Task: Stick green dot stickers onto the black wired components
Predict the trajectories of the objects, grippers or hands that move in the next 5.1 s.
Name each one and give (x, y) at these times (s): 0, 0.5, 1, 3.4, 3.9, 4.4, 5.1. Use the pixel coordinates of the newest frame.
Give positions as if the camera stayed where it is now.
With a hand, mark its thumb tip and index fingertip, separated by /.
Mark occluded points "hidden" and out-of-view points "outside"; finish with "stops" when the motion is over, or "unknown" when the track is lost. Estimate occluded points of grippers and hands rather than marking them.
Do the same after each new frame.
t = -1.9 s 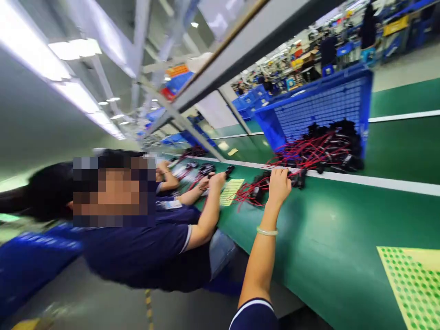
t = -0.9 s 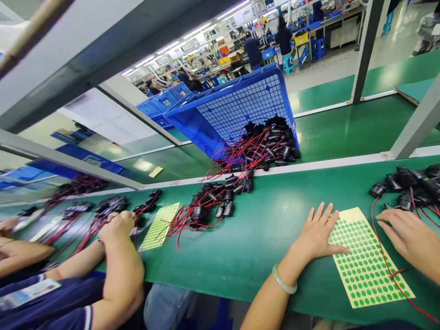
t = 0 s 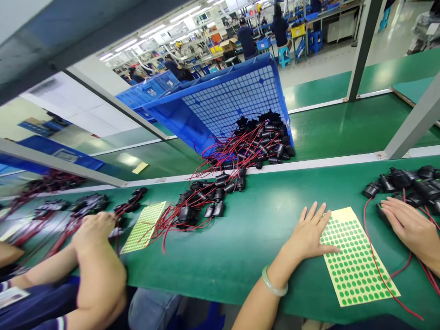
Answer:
black component with red wire: (385, 211) (383, 209) (385, 214) (361, 204) (369, 207) outside (425, 227)
left hand: (344, 258)/(332, 211) (372, 239)/(359, 210) (396, 234)/(374, 214) (374, 222)/(374, 188) (395, 224)/(370, 197) (386, 223)/(383, 204) unknown
right hand: (384, 214)/(380, 206) (386, 216)/(382, 209) (387, 214)/(384, 201) (377, 207)/(373, 197) (362, 229)/(371, 186) (435, 237)/(434, 209) (360, 223)/(357, 221)

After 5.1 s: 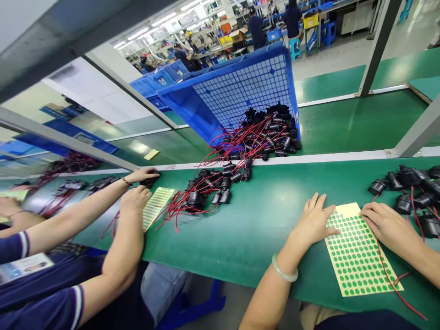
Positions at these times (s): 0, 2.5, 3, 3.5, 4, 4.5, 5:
black component with red wire: hidden (285, 174) (296, 173) (320, 206) (318, 219) (318, 221) (314, 218)

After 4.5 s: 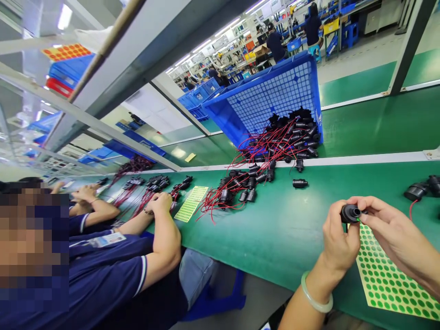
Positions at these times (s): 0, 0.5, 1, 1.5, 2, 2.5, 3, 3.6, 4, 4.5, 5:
yellow sheet of green dot stickers: (395, 270) (395, 270) (395, 270) (395, 270) (395, 270) (385, 256) (383, 255) (380, 260) stops
black component with red wire: (350, 214) (346, 212) (348, 211) (354, 210) outside (424, 211) stops
black component with red wire: (300, 183) (300, 183) (300, 183) (300, 183) (300, 183) (300, 183) (300, 183) (310, 186) (317, 188) (336, 198) (326, 200)
left hand: (352, 220)/(351, 204) (353, 218)/(347, 204) (356, 217)/(352, 208) (372, 218)/(364, 211) (398, 251)/(378, 214) (387, 263)/(366, 213) (386, 262)/(365, 213) (313, 197)/(310, 177) (320, 195)/(316, 187) (347, 205)/(336, 197) (334, 200)/(335, 194)
right hand: (357, 214)/(356, 212) (354, 215)/(355, 211) (360, 221)/(354, 216) (362, 236)/(363, 206) outside/(434, 208) (408, 223)/(400, 220) (393, 227)/(389, 229) (390, 227)/(396, 232) (386, 206)/(382, 210) (349, 209)/(346, 213) (363, 200)/(362, 202)

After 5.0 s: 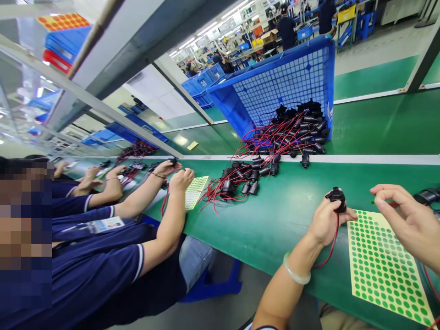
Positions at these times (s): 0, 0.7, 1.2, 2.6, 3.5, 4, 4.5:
yellow sheet of green dot stickers: (385, 263) (385, 263) (385, 263) (385, 263) (385, 263) (385, 263) (373, 247)
black component with red wire: (336, 200) (336, 203) (335, 204) (336, 207) (416, 247) outside outside
left hand: (344, 200)/(343, 194) (347, 208)/(340, 194) (343, 208)/(337, 195) (348, 211)/(336, 194) (388, 237)/(380, 212) (385, 259)/(373, 217) (375, 253)/(360, 206)
right hand: (377, 203)/(374, 204) (354, 206)/(352, 210) (344, 209)/(343, 211) (340, 217)/(340, 204) (412, 265)/(417, 232) unknown

